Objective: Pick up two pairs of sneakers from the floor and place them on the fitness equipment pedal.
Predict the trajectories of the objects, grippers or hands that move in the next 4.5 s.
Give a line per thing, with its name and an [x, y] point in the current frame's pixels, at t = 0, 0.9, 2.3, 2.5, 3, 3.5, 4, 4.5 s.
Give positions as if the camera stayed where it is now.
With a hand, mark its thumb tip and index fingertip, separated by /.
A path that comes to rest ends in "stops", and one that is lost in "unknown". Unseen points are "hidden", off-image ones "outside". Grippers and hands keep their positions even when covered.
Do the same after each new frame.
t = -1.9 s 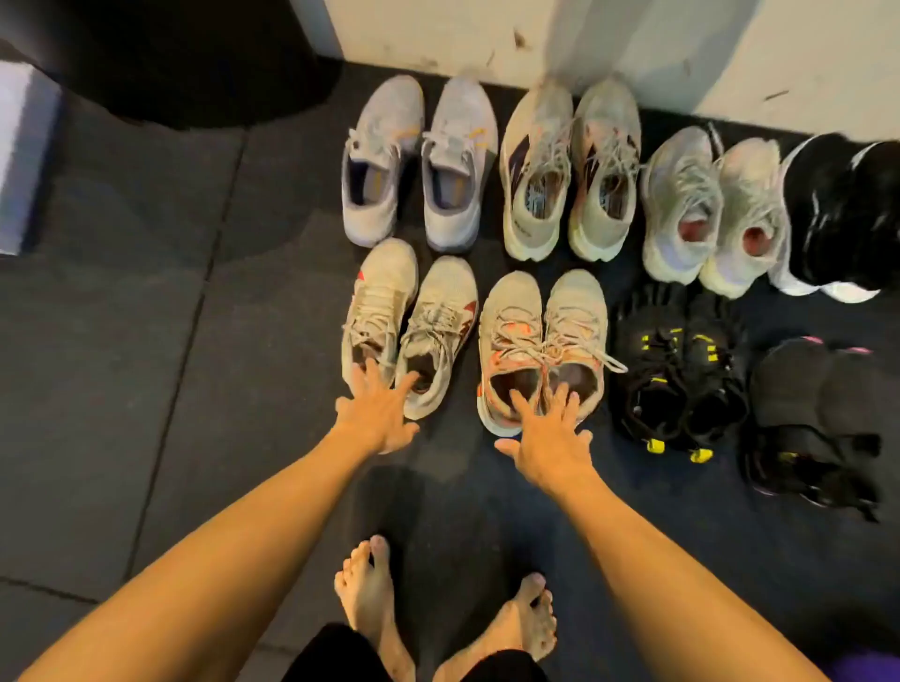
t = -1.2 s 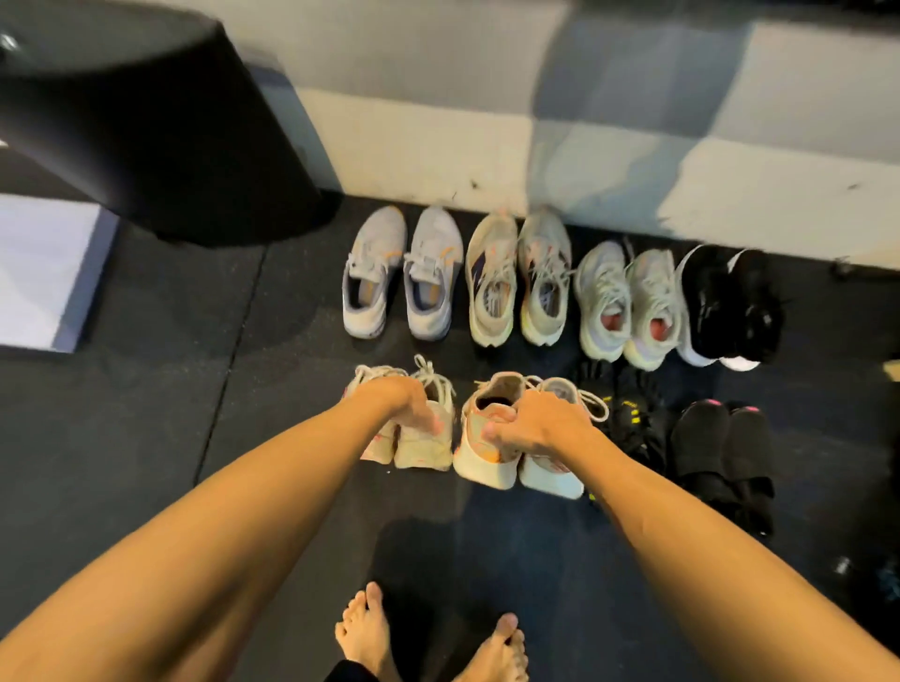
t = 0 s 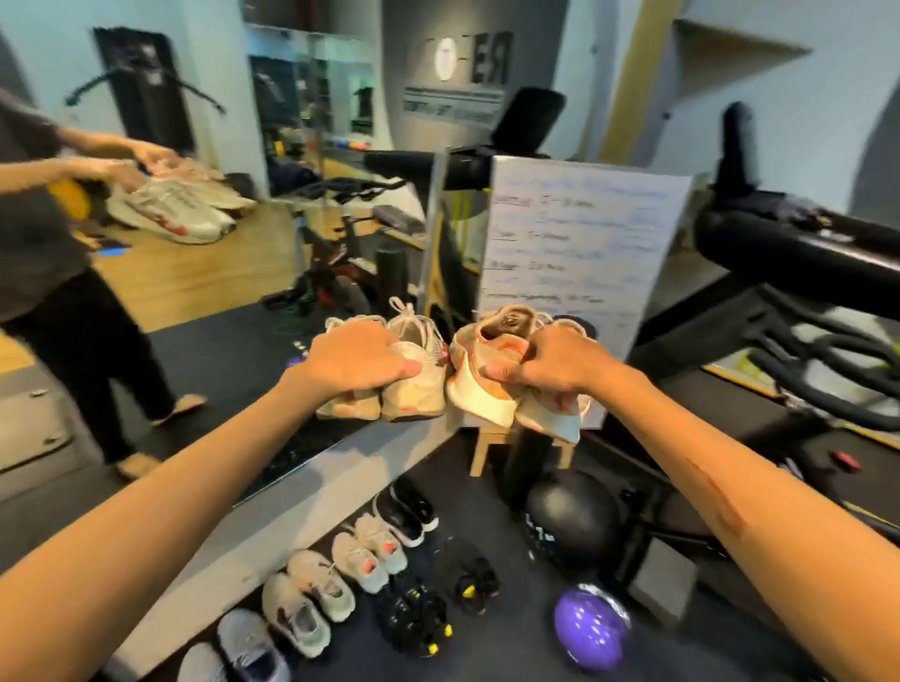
pair of white sneakers with red accents: [382, 368] outside hidden hidden hidden hidden hidden hidden
left hand: [430, 363]/[403, 365] outside unknown
right hand: [495, 367]/[530, 371] outside unknown

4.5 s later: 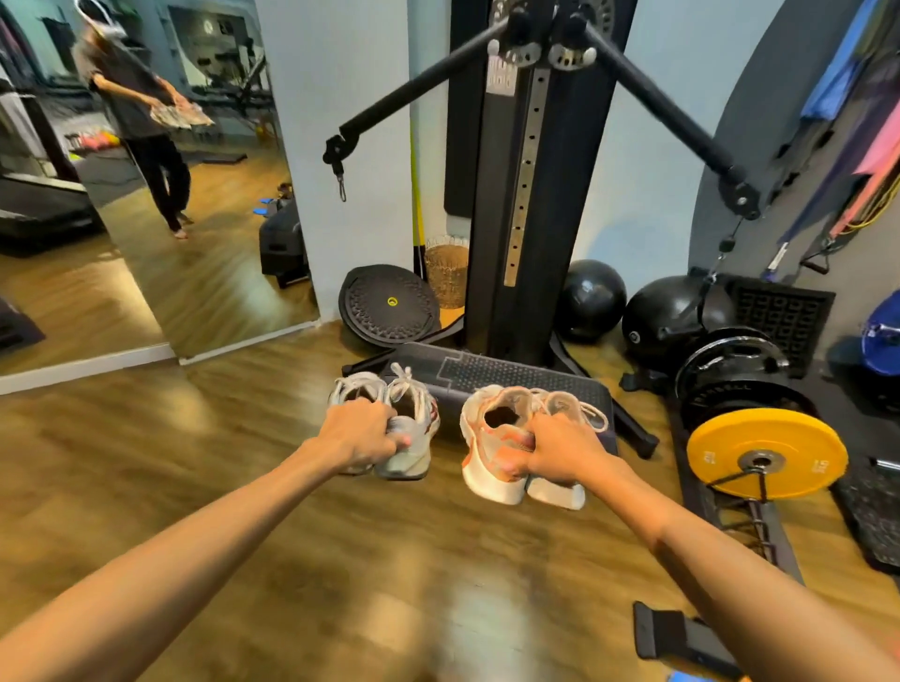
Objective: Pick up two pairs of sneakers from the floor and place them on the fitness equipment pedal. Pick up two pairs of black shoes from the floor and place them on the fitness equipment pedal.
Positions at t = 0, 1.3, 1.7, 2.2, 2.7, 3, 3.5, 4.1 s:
pair of white sneakers with red accents: [385, 422] [435, 328] [432, 353] [439, 294] [439, 294] [439, 294] hidden hidden
pair of beige sneakers with orange lining: [526, 443] [480, 339] [473, 355] [474, 311] [474, 311] [474, 311] hidden hidden
left hand: [412, 439]/[389, 436] [433, 359]/[431, 353] [425, 380]/[425, 374] [467, 287]/[462, 281] [484, 161]/[485, 132] [515, 142]/[525, 107] [651, 167]/[699, 126] outside
right hand: [505, 464]/[528, 451] [469, 374]/[471, 368] [467, 381]/[469, 375] [467, 300]/[472, 297] [496, 173]/[504, 159] [516, 159]/[530, 140] [662, 180]/[715, 164] outside

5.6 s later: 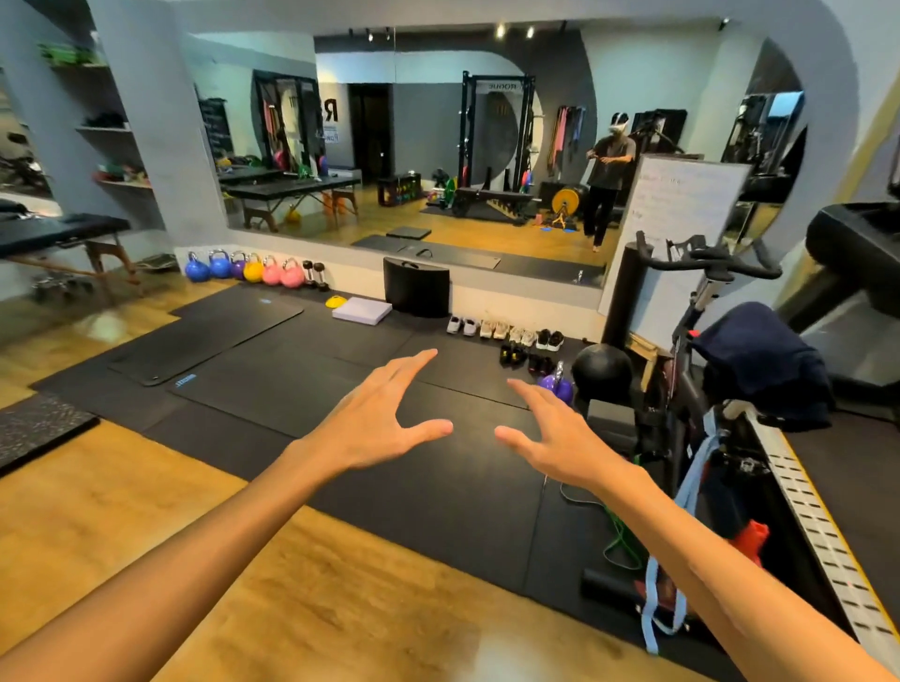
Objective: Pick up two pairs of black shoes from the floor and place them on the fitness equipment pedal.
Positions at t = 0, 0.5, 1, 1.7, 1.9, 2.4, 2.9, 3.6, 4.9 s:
pair of black toe shoes with yellow accents: [512, 354] [512, 354] [512, 354] [512, 354] [512, 354] [512, 354] [512, 354] [512, 354] [546, 204]
pair of black slip-on shoes with pink accents: [541, 364] [541, 364] [541, 364] [541, 364] [541, 364] [541, 364] [541, 364] [541, 364] [570, 208]
left hand: [452, 421]/[438, 343] [448, 301]/[444, 267] [486, 271]/[485, 252] [514, 235]/[513, 224] [519, 234]/[519, 226] [534, 261]/[533, 258] [521, 316]/[521, 316] [514, 358]/[513, 358] [552, 183]/[546, 185]
right hand: [496, 425]/[509, 375] [482, 316]/[494, 292] [507, 289]/[516, 272] [531, 248]/[539, 238] [533, 244]/[541, 236] [544, 272]/[549, 270] [539, 325]/[542, 326] [533, 362]/[537, 362] [561, 182]/[568, 188]

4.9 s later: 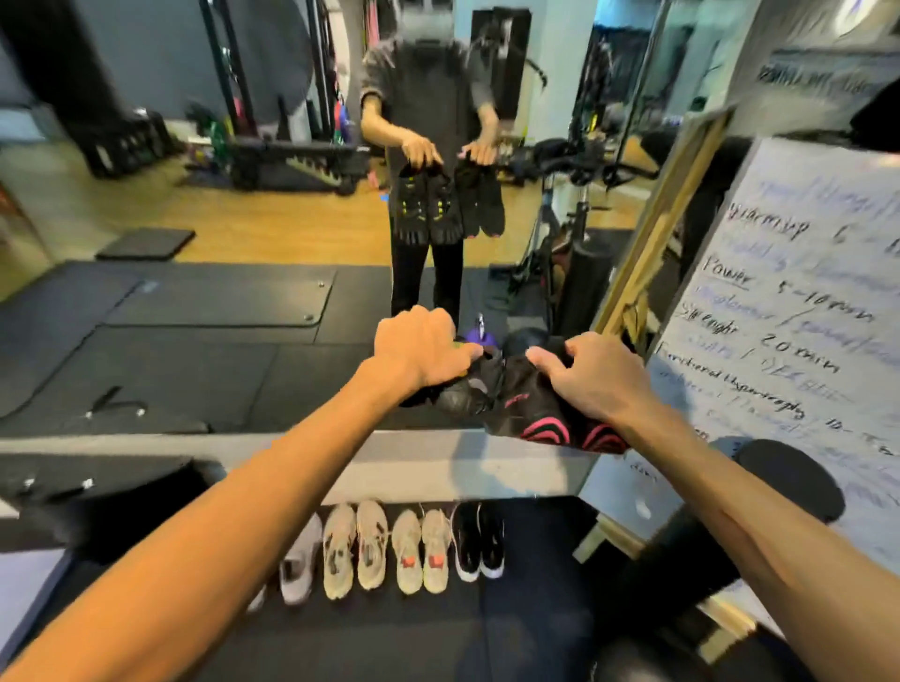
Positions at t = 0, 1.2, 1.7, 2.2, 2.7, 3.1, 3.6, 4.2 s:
pair of black toe shoes with yellow accents: [450, 382] outside hidden hidden hidden hidden hidden hidden
pair of black slip-on shoes with pink accents: [555, 408] outside hidden hidden hidden hidden hidden hidden
left hand: [481, 343]/[443, 336] outside unknown

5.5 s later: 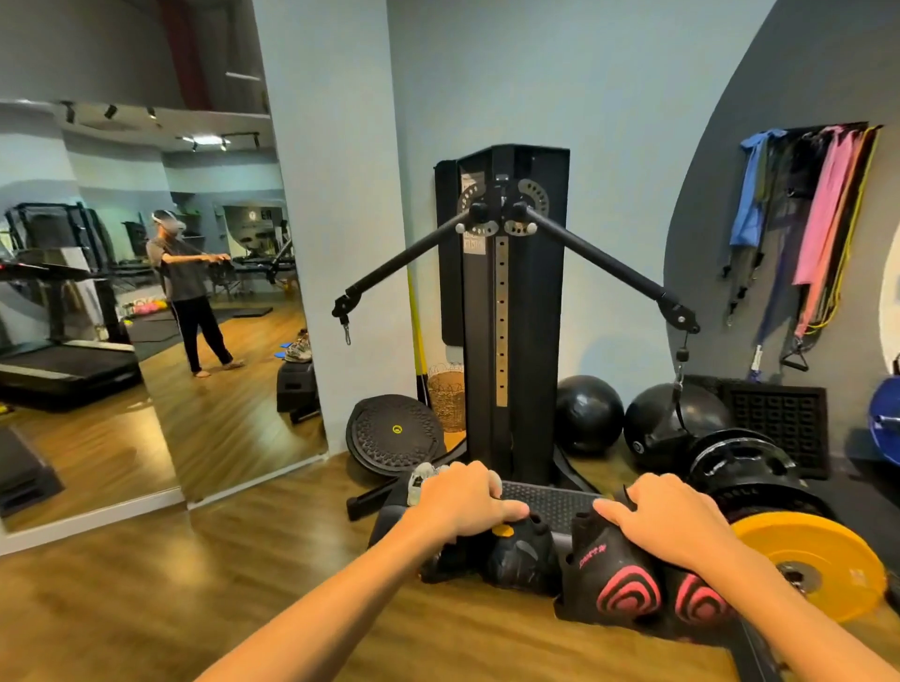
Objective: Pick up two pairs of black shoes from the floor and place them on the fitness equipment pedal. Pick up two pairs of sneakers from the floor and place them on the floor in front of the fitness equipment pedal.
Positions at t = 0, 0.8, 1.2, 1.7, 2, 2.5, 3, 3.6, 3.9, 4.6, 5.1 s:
pair of black toe shoes with yellow accents: [495, 551] [545, 426] [531, 425] [532, 466] [527, 495] [530, 486] [542, 399] hidden hidden hidden hidden
pair of black slip-on shoes with pink accents: [647, 579] [612, 436] [584, 433] [574, 478] [575, 506] [573, 494] [570, 401] hidden hidden hidden hidden
left hand: [534, 505]/[500, 511] [543, 440]/[535, 429] [534, 441]/[529, 430] [528, 485]/[530, 476] [527, 527]/[530, 513] [537, 505]/[536, 502] [558, 360]/[557, 344] [612, 295]/[624, 271] [669, 307]/[688, 281] outside unknown
right hand: [592, 494]/[630, 510] [609, 446]/[620, 438] [585, 441]/[587, 437] [574, 491]/[578, 488] [581, 537]/[579, 525] [570, 508]/[568, 502] [567, 353]/[571, 343] [618, 300]/[634, 283] [680, 308]/[706, 290] outside unknown

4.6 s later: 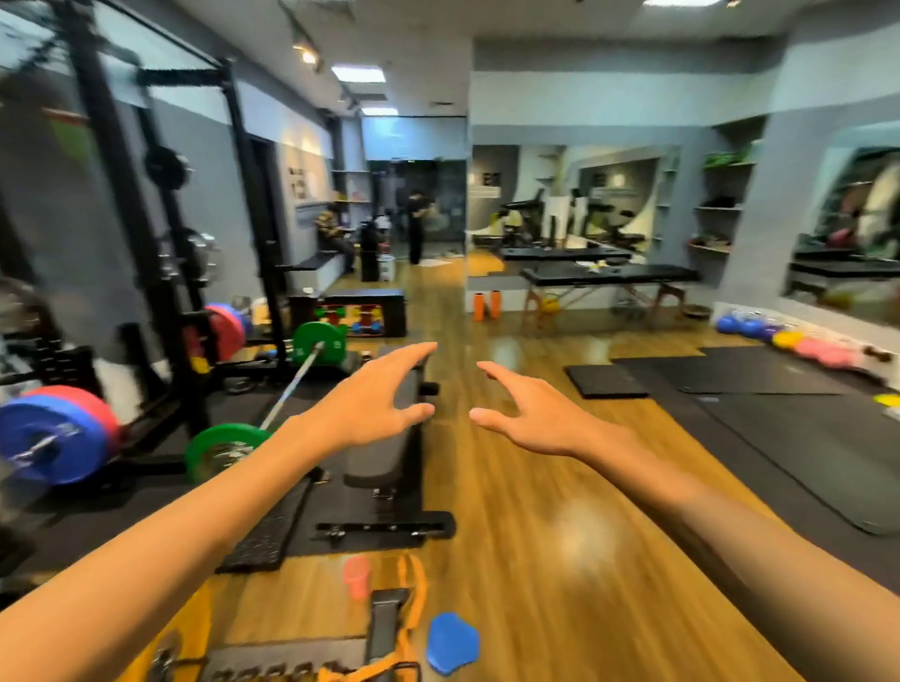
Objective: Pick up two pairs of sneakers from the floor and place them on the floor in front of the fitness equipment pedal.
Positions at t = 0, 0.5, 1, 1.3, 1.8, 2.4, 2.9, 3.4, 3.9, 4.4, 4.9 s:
left hand: [436, 406]/[435, 337] [746, 385]/[749, 333] [895, 371]/outside outside outside outside outside outside outside outside outside
right hand: [469, 409]/[478, 357] [790, 398]/[805, 362] outside outside outside outside outside outside outside outside outside

